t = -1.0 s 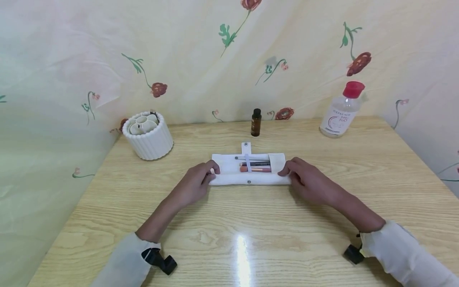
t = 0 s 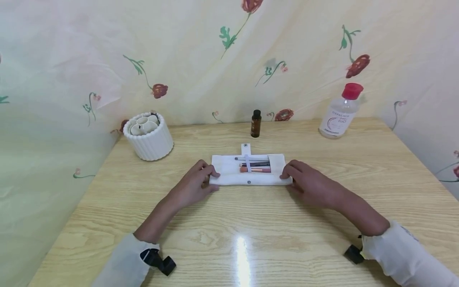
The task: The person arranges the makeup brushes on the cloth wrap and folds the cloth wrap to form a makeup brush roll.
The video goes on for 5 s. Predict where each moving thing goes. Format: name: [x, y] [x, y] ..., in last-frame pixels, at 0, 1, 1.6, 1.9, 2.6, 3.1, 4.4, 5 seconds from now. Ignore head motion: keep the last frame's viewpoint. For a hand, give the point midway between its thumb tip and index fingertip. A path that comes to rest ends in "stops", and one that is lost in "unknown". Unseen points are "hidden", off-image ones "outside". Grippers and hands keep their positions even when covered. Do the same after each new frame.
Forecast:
right hand: [294, 183] [294, 180] [293, 175] [291, 182] [291, 176] [290, 170] [255, 152] [256, 165]

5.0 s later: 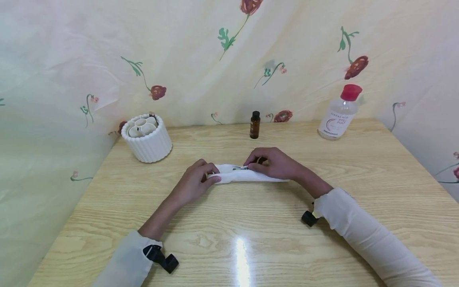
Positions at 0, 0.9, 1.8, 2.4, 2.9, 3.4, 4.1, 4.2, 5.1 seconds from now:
white cloth makeup brush wrap: [247, 174] [246, 174] [247, 177] [248, 180] [248, 180] [249, 182] stops
left hand: [227, 178] [226, 178] [225, 190] [236, 182] [233, 183] [229, 188] [224, 188] [223, 188] [228, 180]
right hand: [255, 167] [255, 174] [275, 172] [276, 179] [281, 176] [286, 180] [290, 183] stops

